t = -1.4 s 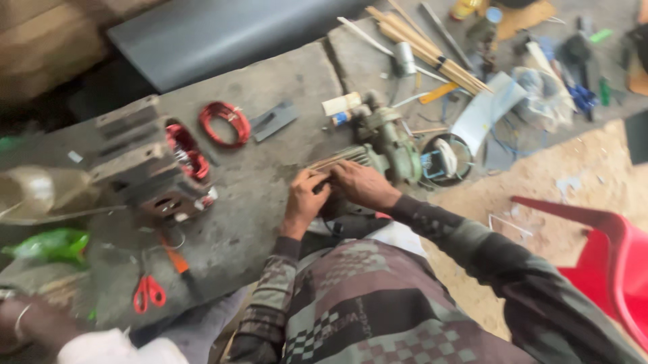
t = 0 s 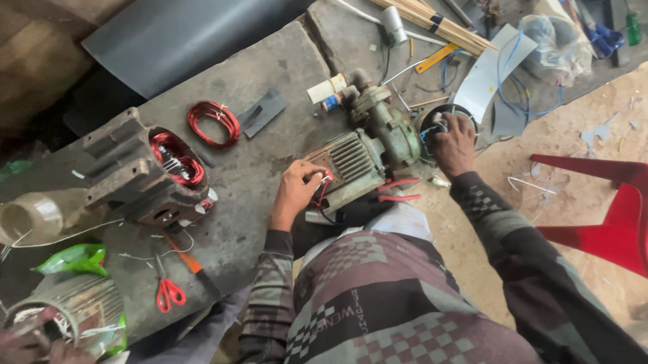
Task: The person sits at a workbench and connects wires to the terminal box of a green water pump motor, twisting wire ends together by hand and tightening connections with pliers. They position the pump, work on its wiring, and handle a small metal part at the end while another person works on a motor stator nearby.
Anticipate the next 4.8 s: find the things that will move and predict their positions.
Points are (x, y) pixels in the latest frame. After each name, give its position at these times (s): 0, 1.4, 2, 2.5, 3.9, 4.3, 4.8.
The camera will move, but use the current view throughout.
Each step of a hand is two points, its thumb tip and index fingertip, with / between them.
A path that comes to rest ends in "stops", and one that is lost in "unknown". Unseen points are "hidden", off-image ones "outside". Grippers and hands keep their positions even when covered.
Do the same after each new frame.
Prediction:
left hand: (320, 173)/(325, 167) (294, 182)/(298, 176) (297, 181)/(301, 176) (297, 182)/(301, 175) (292, 183)/(295, 177) (293, 184)/(295, 178) (285, 194)/(286, 188)
right hand: (431, 141)/(432, 137) (440, 129)/(440, 125) (434, 139)/(433, 132) (435, 144)/(432, 137) (453, 119)/(443, 131) (424, 130)/(425, 130) (443, 121)/(448, 129)

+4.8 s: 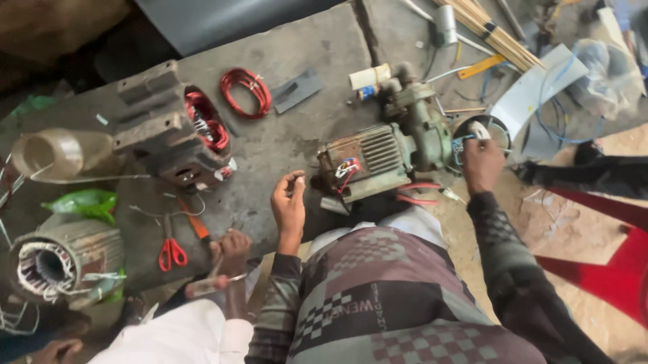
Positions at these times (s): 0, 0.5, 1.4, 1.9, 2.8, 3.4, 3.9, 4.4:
long flat metal file: outside outside outside outside outside (280, 226) (207, 237) (202, 225)
left hand: (301, 175)/(303, 170) (337, 163)/(359, 166) (337, 152)/(334, 180) (330, 200)/(332, 225) (429, 175)/(423, 195) (368, 198)/(365, 194) (317, 220)/(330, 231) (307, 196)/(336, 178)
right hand: (472, 131)/(475, 141) (343, 185)/(351, 180) (489, 144)/(489, 125) (630, 92)/outside (594, 108)/(575, 111) (332, 220)/(336, 219) (252, 242)/(244, 218) (401, 170)/(394, 168)

